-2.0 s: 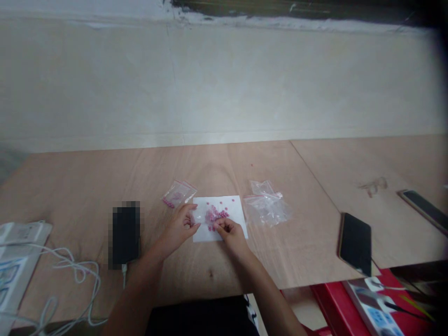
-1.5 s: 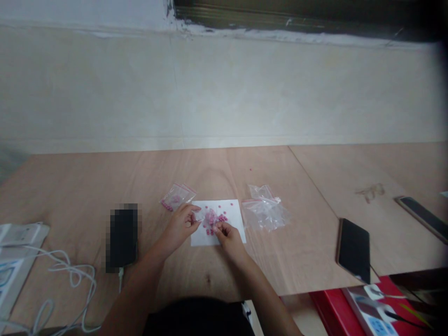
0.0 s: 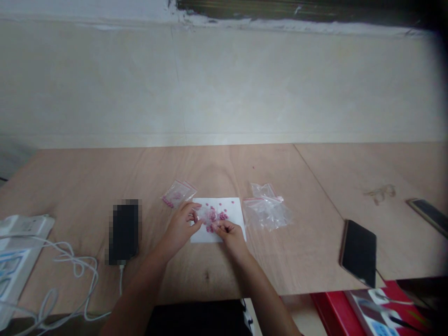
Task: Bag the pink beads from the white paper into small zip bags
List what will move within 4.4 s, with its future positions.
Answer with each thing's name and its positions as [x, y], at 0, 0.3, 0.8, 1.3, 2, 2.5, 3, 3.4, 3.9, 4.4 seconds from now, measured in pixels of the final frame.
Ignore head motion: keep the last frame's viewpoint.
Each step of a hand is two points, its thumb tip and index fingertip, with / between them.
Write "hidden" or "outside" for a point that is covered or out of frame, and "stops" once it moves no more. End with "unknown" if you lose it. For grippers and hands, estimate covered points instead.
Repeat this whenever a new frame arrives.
small clear zip bag: [206, 217] [206, 218] [205, 220] [202, 222] [202, 222] [200, 220] [197, 234] [191, 244] [195, 263] [197, 253]
left hand: [202, 220]/[203, 210] [202, 220]/[203, 210] [199, 225]/[199, 216] [196, 228]/[193, 218] [196, 229]/[193, 218] [193, 228]/[187, 215] [180, 236]/[181, 228] [186, 228]/[188, 231] [189, 242]/[191, 249] [185, 237]/[186, 242]
right hand: [213, 226]/[213, 230] [213, 225]/[212, 226] [212, 227]/[211, 225] [213, 229]/[212, 222] [210, 230]/[206, 223] [218, 218]/[216, 224] [210, 227]/[214, 236] [199, 229]/[203, 234] [198, 240]/[200, 242] [204, 236]/[207, 241]

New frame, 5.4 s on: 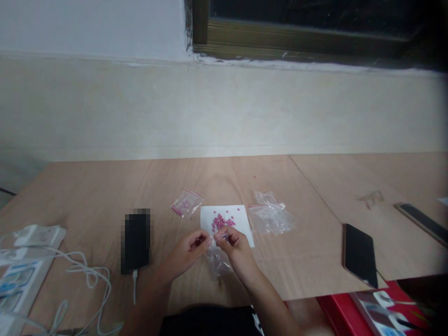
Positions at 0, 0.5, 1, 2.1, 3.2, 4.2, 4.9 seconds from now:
small clear zip bag: [218, 257] [218, 258] [219, 254] [222, 254] [291, 199] stops
larger clear zip bag: [186, 204] [186, 204] [186, 204] [186, 204] [180, 206] [208, 256] [214, 263]
left hand: [211, 241]/[210, 247] [206, 245]/[206, 252] [210, 240]/[210, 247] [209, 247]/[207, 254] [176, 209]/[173, 211] [192, 250]/[194, 240] [212, 248]/[206, 259]
right hand: [215, 234]/[217, 240] [220, 238]/[223, 243] [219, 235]/[222, 241] [225, 236]/[227, 245] [285, 202]/[288, 200] [213, 260]/[216, 264] [210, 255]/[215, 259]

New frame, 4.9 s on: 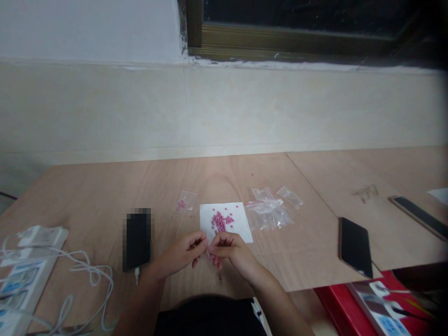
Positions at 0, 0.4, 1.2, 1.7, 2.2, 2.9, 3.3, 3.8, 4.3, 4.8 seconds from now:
larger clear zip bag: [213, 257] [208, 254] [208, 238] [209, 236] [212, 221] [214, 218] [216, 217] [217, 217] [217, 217] [216, 213]
left hand: [210, 243]/[205, 254] [201, 256]/[200, 255] [208, 248]/[211, 230] [209, 254]/[203, 228] unknown
right hand: [209, 249]/[214, 253] [216, 251]/[219, 256] [219, 236]/[220, 240] [221, 232]/[225, 237] [225, 219]/[225, 220] [224, 220]/[224, 221] [225, 221]/[225, 222] stops

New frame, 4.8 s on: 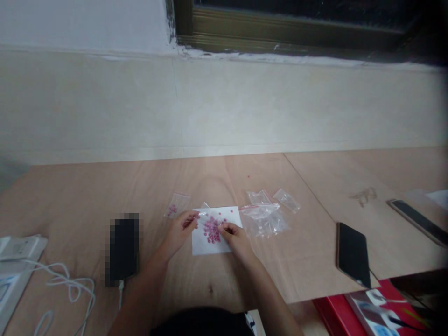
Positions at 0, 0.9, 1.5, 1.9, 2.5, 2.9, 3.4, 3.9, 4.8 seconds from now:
left hand: [198, 221]/[200, 216] [197, 219]/[199, 215] [202, 233]/[200, 215] [211, 236]/[211, 211] [213, 234]/[210, 219] [211, 230]/[208, 222] [210, 229]/[209, 220] [209, 229]/[210, 225] [214, 229]/[213, 221]

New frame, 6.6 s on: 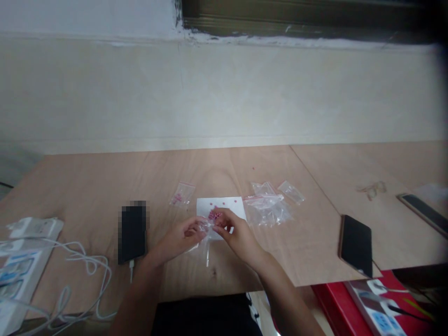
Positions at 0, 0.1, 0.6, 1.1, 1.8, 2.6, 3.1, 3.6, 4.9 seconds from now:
larger clear zip bag: [204, 237] [204, 240] [200, 242] [204, 243] [209, 240] [251, 216] [272, 206] [279, 210] [279, 210]
small clear zip bag: [183, 195] [183, 195] [183, 195] [183, 195] [183, 195] [183, 195] [178, 198] [198, 223] [204, 246]
left hand: [205, 233]/[207, 225] [204, 237]/[206, 229] [196, 224]/[196, 229] [203, 225]/[202, 231] [208, 228]/[208, 232] [184, 211]/[184, 209] [173, 202]/[174, 202] [191, 231]/[194, 230] [206, 235]/[199, 247]
right hand: [213, 227]/[212, 216] [213, 226]/[215, 212] [211, 225]/[213, 215] [210, 221]/[214, 227] [211, 224]/[210, 230] [254, 207]/[254, 213] [280, 186]/[282, 184] [206, 221]/[207, 223] [193, 243]/[203, 246]

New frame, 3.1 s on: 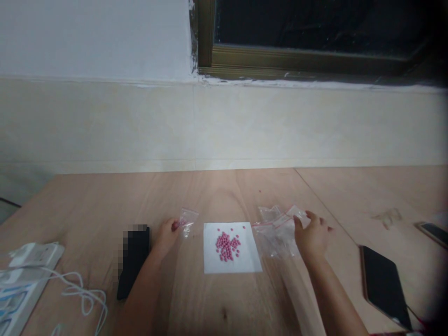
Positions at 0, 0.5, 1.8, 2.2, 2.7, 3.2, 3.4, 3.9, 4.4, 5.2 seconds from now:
larger clear zip bag: [287, 235] [295, 241] stops
small clear zip bag: [186, 222] [209, 254] [217, 284] [217, 295] [221, 281] [216, 272] [216, 275] [211, 271] [212, 262] [211, 252]
left hand: [181, 226]/[182, 226] [202, 263]/[205, 262] [219, 270]/[212, 283] [218, 277]/[212, 293] [214, 273]/[208, 281] [211, 269]/[206, 277] [215, 266]/[215, 262] [216, 261]/[214, 261] [210, 270]/[214, 261] [208, 262]/[207, 246]
right hand: [294, 214]/[295, 211] [219, 253]/[220, 255] [206, 278]/[217, 282] [212, 282]/[214, 291] [220, 268]/[221, 278] [223, 269]/[223, 277] [218, 270]/[217, 277] [217, 262]/[217, 260] [221, 266]/[219, 271] [225, 258]/[226, 249]

